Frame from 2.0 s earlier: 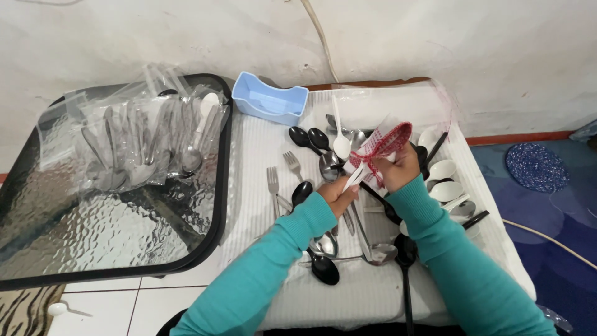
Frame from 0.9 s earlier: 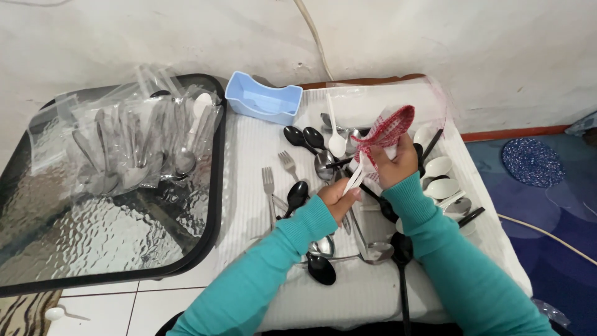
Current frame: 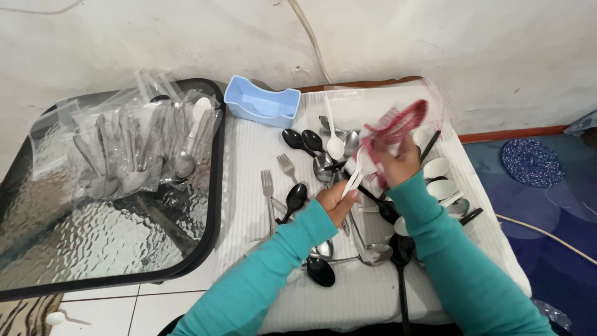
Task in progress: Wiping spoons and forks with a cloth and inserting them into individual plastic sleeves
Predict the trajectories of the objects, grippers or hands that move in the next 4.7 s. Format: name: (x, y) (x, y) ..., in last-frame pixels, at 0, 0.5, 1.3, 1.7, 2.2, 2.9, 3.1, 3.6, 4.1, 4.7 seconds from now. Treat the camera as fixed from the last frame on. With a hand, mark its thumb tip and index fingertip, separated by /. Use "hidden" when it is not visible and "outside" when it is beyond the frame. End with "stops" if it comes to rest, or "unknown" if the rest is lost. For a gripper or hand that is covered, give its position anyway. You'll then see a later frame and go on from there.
red and white checkered cloth: (396, 128) (380, 135) (395, 128) (412, 119) (355, 174) (339, 202) stops
pair of white plastic spoons: (358, 174) (356, 174) (360, 173) (369, 172) (318, 140) (310, 134) (311, 134) (311, 135) (289, 131) (327, 146)
clear plastic sleeve: hidden hidden hidden hidden hidden hidden hidden (378, 112) (357, 147) (354, 171)
left hand: (354, 192)/(359, 200) (354, 193)/(358, 199) (354, 191)/(359, 200) (356, 195)/(362, 201) (318, 165)/(331, 170) (311, 161)/(324, 170) (313, 160)/(325, 169) (313, 159)/(325, 168) (298, 151)/(309, 156) (330, 162)/(339, 167)
right hand: (373, 143)/(383, 125) (365, 151)/(373, 136) (380, 142)/(388, 129) (388, 132)/(397, 120) (353, 148)/(350, 150) (363, 143)/(367, 130) (378, 132)/(382, 116) (380, 127)/(382, 125) (391, 121)/(383, 120) (353, 148)/(363, 123)

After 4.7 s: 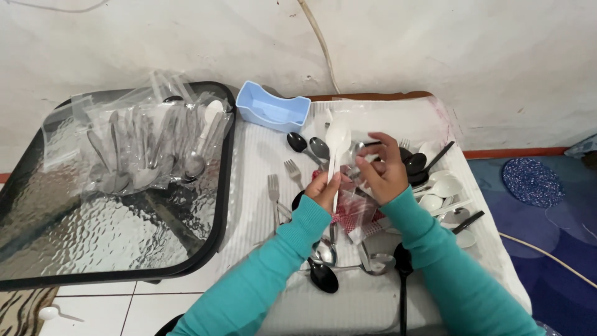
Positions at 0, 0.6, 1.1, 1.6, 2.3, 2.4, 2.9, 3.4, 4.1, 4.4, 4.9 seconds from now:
pair of white plastic spoons: (336, 156) (369, 148) (363, 151) (367, 146) (375, 153) (367, 157) (378, 151) (348, 161) (335, 176) (336, 173) (335, 169)
clear plastic sleeve: (362, 182) (353, 199) (298, 142) (313, 155) (322, 153) (322, 154) (327, 158) (311, 158) (303, 159) (305, 159) (316, 161)
left hand: (338, 171)/(346, 177) (346, 179)/(350, 169) (296, 160)/(285, 147) (297, 147)/(280, 142) (314, 156)/(319, 145) (314, 154)/(318, 145) (326, 163)/(326, 149) (305, 153)/(306, 150) (300, 152)/(299, 150) stops
right hand: (362, 159)/(373, 135) (354, 164)/(357, 166) (344, 169)/(352, 166) (349, 173)/(365, 170) (358, 166)/(368, 163) (356, 161)/(349, 164) (349, 171)/(369, 168) (358, 165)/(350, 179) (348, 181)/(348, 190) (350, 182)/(351, 191) (347, 183)/(339, 177)

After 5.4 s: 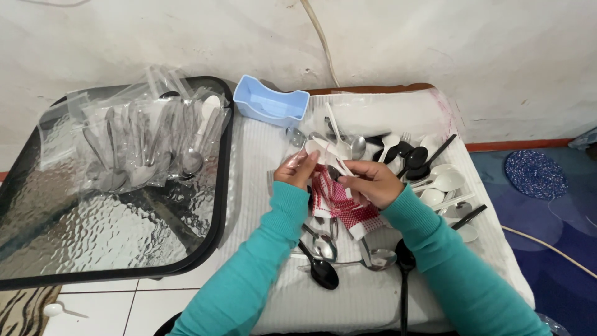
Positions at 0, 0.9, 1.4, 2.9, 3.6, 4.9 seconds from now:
pair of white plastic spoons: (334, 161) (335, 157) (337, 159) (323, 148) (326, 173) (361, 193)
clear plastic sleeve: (318, 159) (320, 159) (322, 161) (321, 159) (335, 172) (350, 165)
left hand: (317, 155)/(310, 148) (326, 158)/(320, 150) (321, 152)/(322, 154) (322, 153)/(323, 154) (368, 192)/(370, 192) (345, 175)/(342, 166)
right hand: (344, 181)/(338, 165) (346, 171)/(338, 157) (347, 169)/(340, 157) (359, 157)/(365, 152) (362, 156)/(356, 142) (358, 168)/(351, 161)

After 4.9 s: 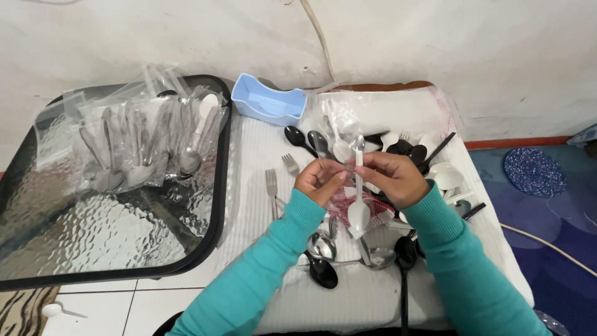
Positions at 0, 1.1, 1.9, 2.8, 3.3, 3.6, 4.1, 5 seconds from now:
pair of white plastic spoons: (359, 191) (359, 213) (345, 178) (319, 160) (332, 169) (331, 169) (322, 159) (345, 199)
clear plastic sleeve: (349, 163) (349, 174) (328, 166) (293, 154) (293, 175) (291, 176) (298, 151) (349, 167)
left hand: (344, 173)/(341, 164) (365, 203)/(360, 197) (347, 175)/(346, 170) (332, 161)/(327, 157) (354, 180)/(346, 160) (352, 179)/(347, 156) (329, 159)/(318, 160) (357, 185)/(353, 167)
right hand: (356, 166)/(350, 159) (358, 175)/(360, 178) (361, 164)/(357, 154) (349, 201)/(349, 151) (360, 162)/(361, 150) (360, 162)/(365, 149) (365, 154)/(367, 147) (367, 153)/(379, 134)

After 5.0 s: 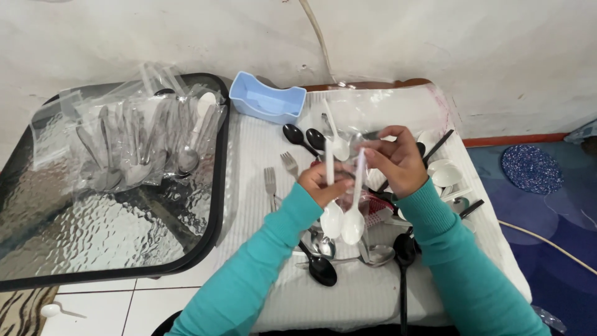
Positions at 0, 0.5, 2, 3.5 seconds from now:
pair of white plastic spoons: (343, 198) (341, 196) (298, 162) (117, 147)
clear plastic sleeve: (347, 166) (347, 164) (294, 139) (109, 135)
left hand: (355, 184)/(351, 166) (325, 158)/(323, 155) (284, 158)/(271, 135) (213, 150)/(200, 119)
right hand: (365, 152)/(378, 132) (372, 147)/(373, 132) (313, 165)/(313, 151) (372, 176)/(364, 157)

